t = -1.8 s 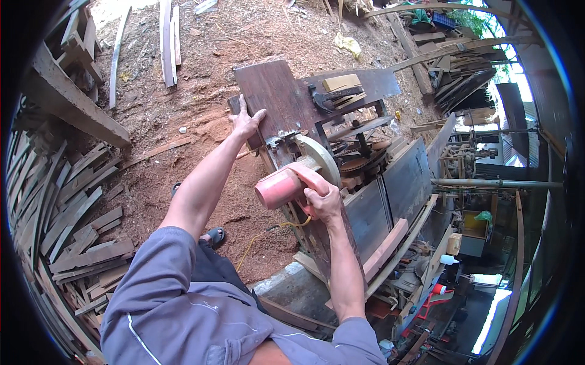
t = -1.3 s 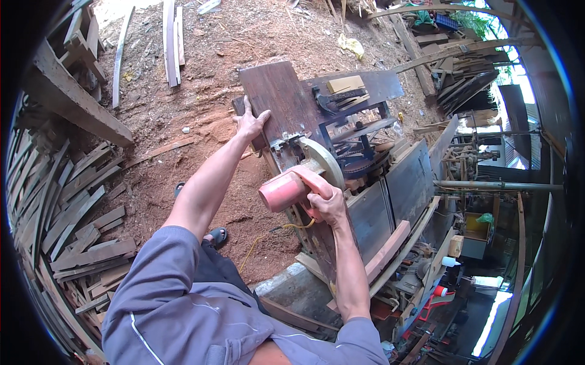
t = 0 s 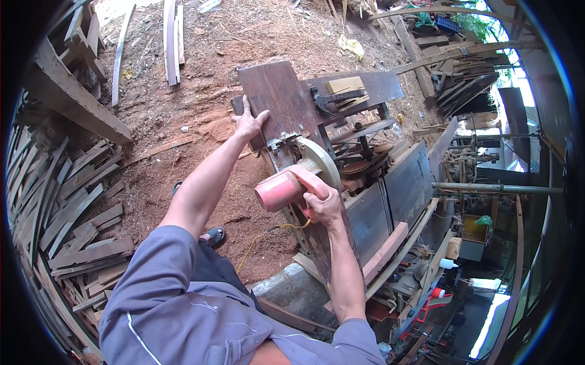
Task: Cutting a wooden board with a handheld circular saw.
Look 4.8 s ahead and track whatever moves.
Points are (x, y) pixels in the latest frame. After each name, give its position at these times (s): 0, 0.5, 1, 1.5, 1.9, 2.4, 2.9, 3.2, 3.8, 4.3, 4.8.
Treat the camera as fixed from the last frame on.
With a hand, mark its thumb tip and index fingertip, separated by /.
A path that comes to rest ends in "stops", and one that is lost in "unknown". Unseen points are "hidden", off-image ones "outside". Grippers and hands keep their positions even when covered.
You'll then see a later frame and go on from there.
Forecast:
pink handheld circular saw: (298, 179) (300, 179) (298, 179) (298, 178) (298, 179) (298, 179) (299, 179) (309, 207) (291, 320) (272, 327) (300, 320)
long reddish-brown wooden board: (303, 167) (305, 167) (303, 167) (301, 167) (302, 168) (303, 167) (306, 171) (309, 169) (308, 182) (308, 192) (296, 200)
left hand: (271, 113)/(241, 96) (270, 113)/(242, 96) (269, 113)/(241, 96) (268, 113)/(240, 95) (269, 113)/(240, 96) (268, 113)/(241, 96) (268, 113)/(240, 95) (267, 114)/(239, 96) (289, 176)/(307, 163) (273, 117)/(279, 99) (267, 104)/(262, 86)
right hand: (307, 196)/(307, 184) (309, 193)/(308, 178) (306, 196)/(306, 185) (306, 194)/(305, 183) (306, 196)/(305, 183) (307, 193)/(306, 183) (306, 195)/(308, 186) (312, 231)/(317, 223) (280, 334)/(284, 334) (273, 340)/(267, 338) (296, 331)/(295, 331)

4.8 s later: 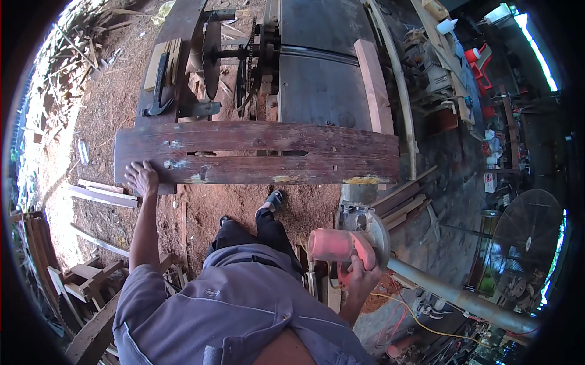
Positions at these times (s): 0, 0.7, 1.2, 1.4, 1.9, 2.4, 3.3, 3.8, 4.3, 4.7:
pink handheld circular saw: (352, 244) (344, 237) (338, 249) (340, 251) (341, 242) (343, 236) (335, 240) (333, 243) (332, 222) (302, 175)
long reddish-brown wooden board: (256, 153) (279, 156) (277, 151) (279, 143) (280, 119) (276, 115) (274, 140) (276, 141) (258, 144) (230, 136)
left hand: (151, 159)/(137, 157) (230, 172)/(242, 156) (229, 175)/(246, 152) (223, 164)/(245, 136) (226, 127)/(240, 112) (249, 129)/(264, 107) (253, 141)/(261, 131) (256, 127)/(252, 122) (272, 117)/(264, 119) (172, 101)/(170, 97)
right hand: (356, 259)/(359, 255) (340, 255)/(348, 245) (331, 265)/(341, 257) (334, 265)/(342, 258) (338, 257)/(346, 250) (342, 251)/(348, 242) (335, 258)/(342, 251) (329, 258)/(337, 252) (338, 245)/(348, 234) (319, 206)/(324, 187)

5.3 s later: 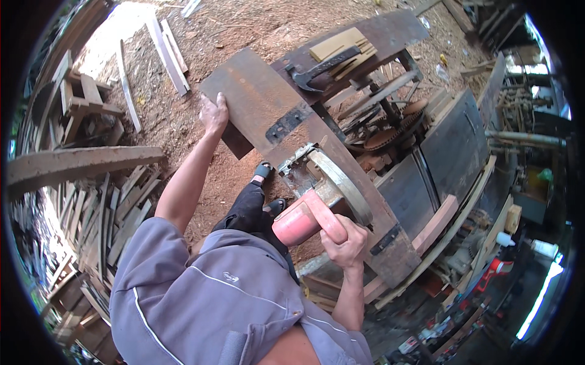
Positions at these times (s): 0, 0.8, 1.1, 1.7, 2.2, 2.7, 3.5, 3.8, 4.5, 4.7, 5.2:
pink handheld circular saw: (318, 202) (312, 186) (309, 182) (305, 178) stops
long reddish-brown wooden board: (313, 164) (314, 158) (313, 157) (305, 157) (305, 155) (306, 155) (302, 158) stops
left hand: (222, 94)/(202, 95) (228, 91)/(207, 95) (228, 91)/(207, 95) (229, 91)/(208, 94) (231, 93)/(209, 95) (229, 96)/(209, 96) (232, 89)/(210, 90) (239, 88)/(209, 89) stops
right hand: (325, 232)/(333, 217) (325, 209)/(330, 195) (325, 205)/(329, 190) (322, 200)/(325, 186) (319, 203)/(323, 193) (318, 204)/(322, 193) (321, 200)/(324, 192) (323, 196)/(324, 181) stops

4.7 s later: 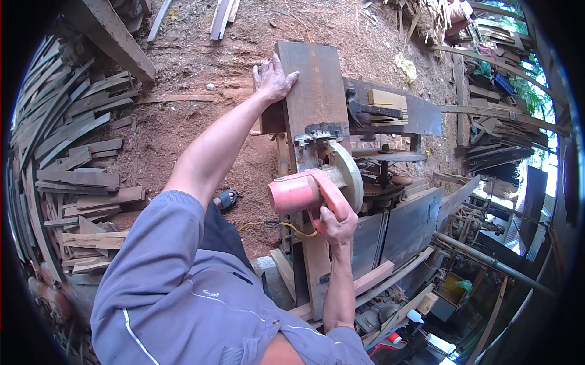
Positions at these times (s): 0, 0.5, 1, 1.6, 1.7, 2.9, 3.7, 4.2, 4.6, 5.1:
left hand: (297, 75)/(271, 54) (297, 75)/(270, 55) (302, 148)/(301, 111) (293, 147)/(299, 129) (293, 147)/(300, 129) (304, 145)/(306, 125) (303, 142)/(303, 124) (290, 68)/(273, 51) (292, 54)/(275, 43) (293, 59)/(274, 47)

